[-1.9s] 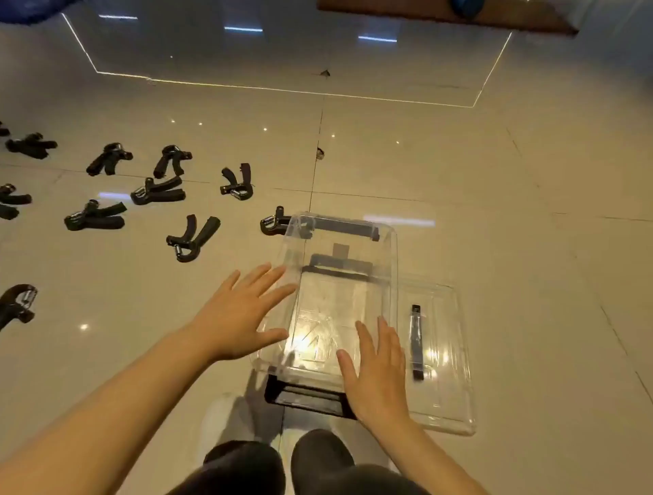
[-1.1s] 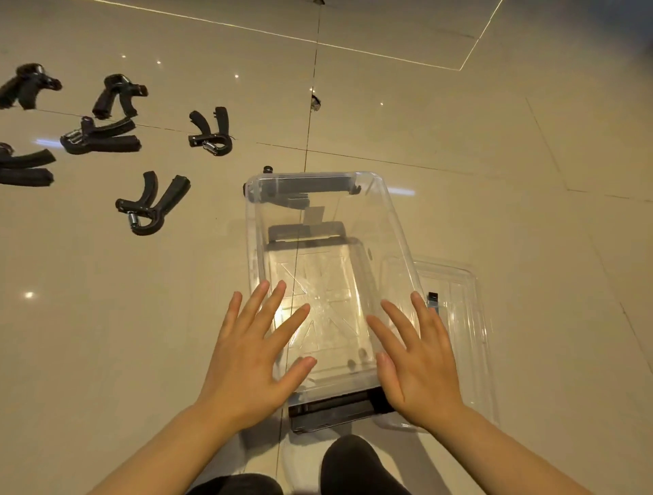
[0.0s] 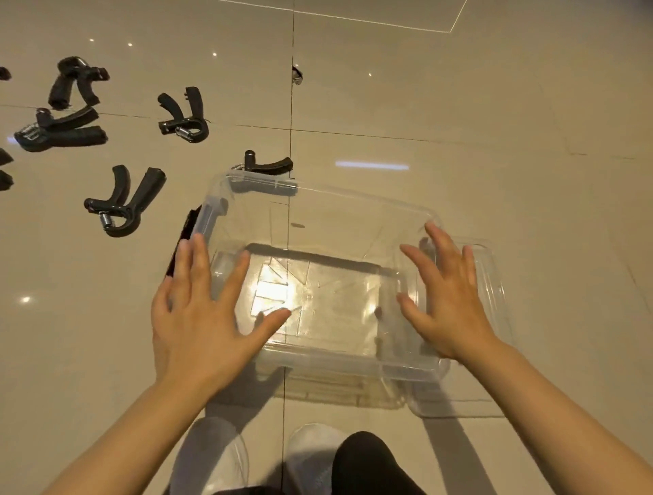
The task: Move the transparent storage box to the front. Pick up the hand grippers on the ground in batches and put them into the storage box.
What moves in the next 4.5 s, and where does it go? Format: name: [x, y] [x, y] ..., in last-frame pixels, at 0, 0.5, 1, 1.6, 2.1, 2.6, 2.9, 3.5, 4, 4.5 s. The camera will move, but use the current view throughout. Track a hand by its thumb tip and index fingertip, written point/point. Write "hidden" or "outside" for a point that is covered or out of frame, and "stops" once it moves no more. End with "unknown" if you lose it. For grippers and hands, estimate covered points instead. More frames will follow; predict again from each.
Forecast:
transparent storage box: [318, 278] [374, 272] [381, 308] stops
black hand gripper: [124, 202] [124, 202] [124, 202] [124, 202] [124, 202] [124, 202] [124, 202] [124, 202] [121, 196] [45, 230]
left hand: [284, 306]/[244, 251] [382, 332]/[339, 281] [281, 312]/[266, 239] unknown
right hand: [399, 293]/[401, 247] [469, 266]/[478, 222] [468, 251]/[461, 193] unknown

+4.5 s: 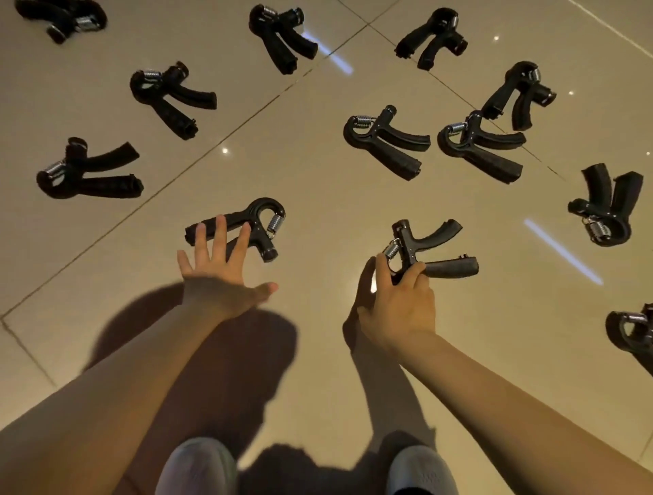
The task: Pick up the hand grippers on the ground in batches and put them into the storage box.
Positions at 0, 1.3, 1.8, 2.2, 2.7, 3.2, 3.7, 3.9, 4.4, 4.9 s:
black hand gripper: [426, 255] [394, 293] [427, 338] outside hidden hidden hidden hidden hidden outside
black hand gripper: [240, 229] [259, 249] [297, 291] outside hidden hidden hidden hidden hidden outside
left hand: [277, 279]/[245, 220] [266, 288]/[250, 259] [297, 315]/[291, 279] unknown
right hand: [361, 300]/[385, 249] [415, 329]/[419, 272] [430, 359]/[445, 318] unknown

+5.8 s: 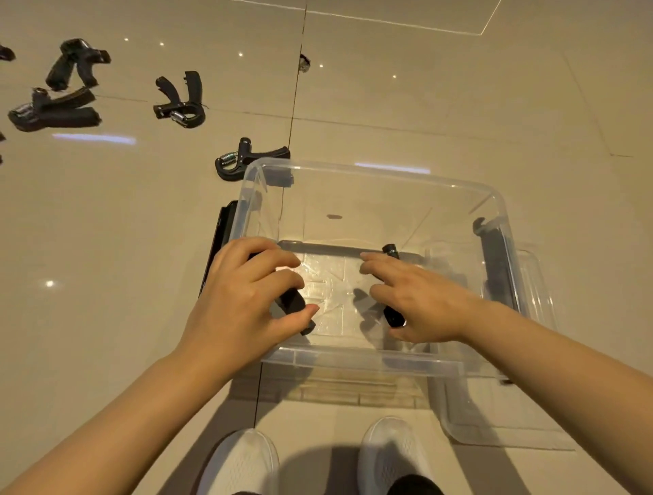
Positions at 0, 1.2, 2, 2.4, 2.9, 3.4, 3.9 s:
black hand gripper: [393, 288] [401, 278] [399, 304] [399, 304] [399, 304] [401, 303] [402, 298]
black hand gripper: [291, 301] [283, 285] [280, 278] [334, 257] [336, 282] stops
left hand: [316, 301]/[296, 289] [311, 306]/[297, 286] [320, 289]/[285, 232] [309, 280]/[288, 254] [311, 287]/[290, 268] [313, 292]/[286, 252] [313, 294]/[292, 252]
right hand: [396, 336]/[387, 309] [390, 320]/[366, 313] [303, 309]/[283, 285] [357, 263]/[351, 242] [368, 267]/[360, 251] [391, 306]/[393, 274] [342, 310]/[308, 289]

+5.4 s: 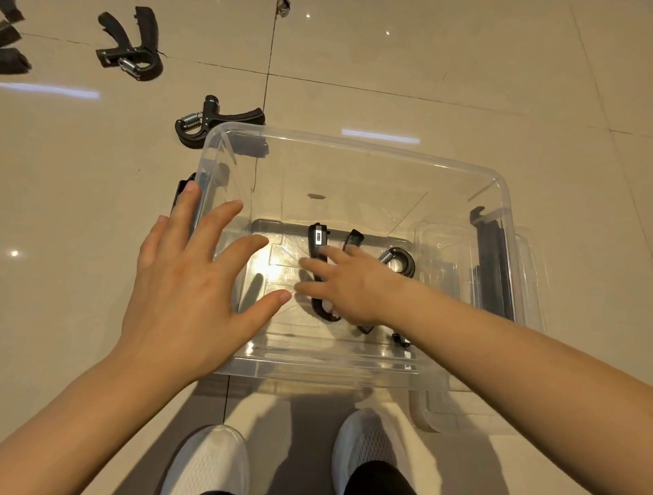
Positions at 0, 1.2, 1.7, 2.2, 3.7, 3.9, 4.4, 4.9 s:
left hand: [284, 291]/[259, 248] [196, 289]/[216, 256] unknown
right hand: [331, 301]/[294, 277] [351, 298]/[341, 272] unknown

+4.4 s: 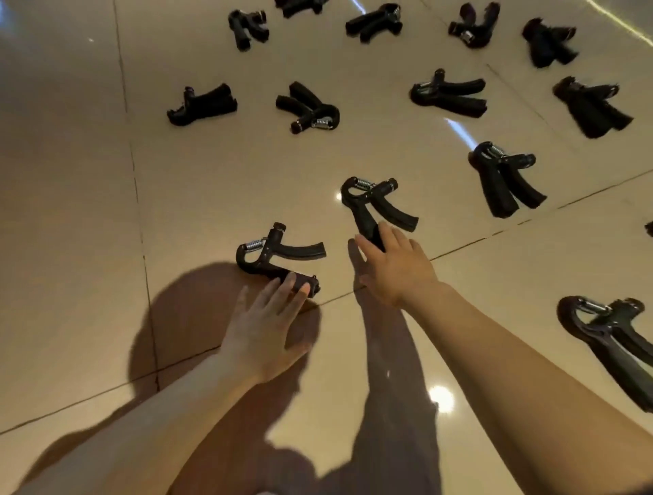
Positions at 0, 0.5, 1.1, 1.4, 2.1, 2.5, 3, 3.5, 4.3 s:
black hand gripper: [280, 259] [303, 311] [312, 330] [334, 355] hidden hidden hidden hidden hidden
black hand gripper: [375, 207] [418, 310] [445, 352] [501, 408] hidden hidden hidden hidden hidden
left hand: [313, 334]/[306, 276] [338, 413]/[334, 351] [370, 365]/[381, 307] [386, 417]/[404, 348] unknown
right hand: [361, 271]/[359, 231] [446, 425]/[430, 373] [450, 410]/[463, 331] [504, 481]/[513, 388] unknown

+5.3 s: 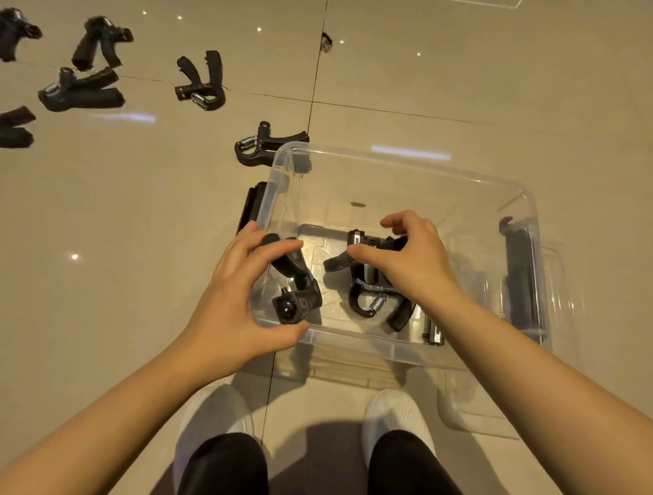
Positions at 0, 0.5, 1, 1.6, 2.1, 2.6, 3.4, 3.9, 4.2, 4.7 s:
black hand gripper: [293, 281] [237, 254] [226, 233] [255, 248] [250, 237] [251, 232] [258, 227] [291, 214] [379, 245] [327, 281]
black hand gripper: [367, 255] [333, 264] [313, 271] [323, 266] [325, 273] [320, 279] [319, 285] stops
left hand: [309, 328]/[307, 243] [255, 333]/[229, 205] [247, 312]/[185, 184] [258, 320]/[217, 215] [259, 309]/[209, 206] [263, 305]/[210, 204] [272, 301]/[220, 203] [319, 271]/[270, 168] [363, 305]/[340, 199] [277, 232]/[267, 191]
right hand: [350, 245]/[378, 218] [339, 298]/[314, 255] [325, 306]/[288, 293] [348, 295]/[295, 291] [334, 291]/[293, 283] [323, 311]/[297, 300] [308, 282]/[294, 265] [333, 264]/[307, 214] [396, 286]/[380, 265] [374, 293]/[359, 294]

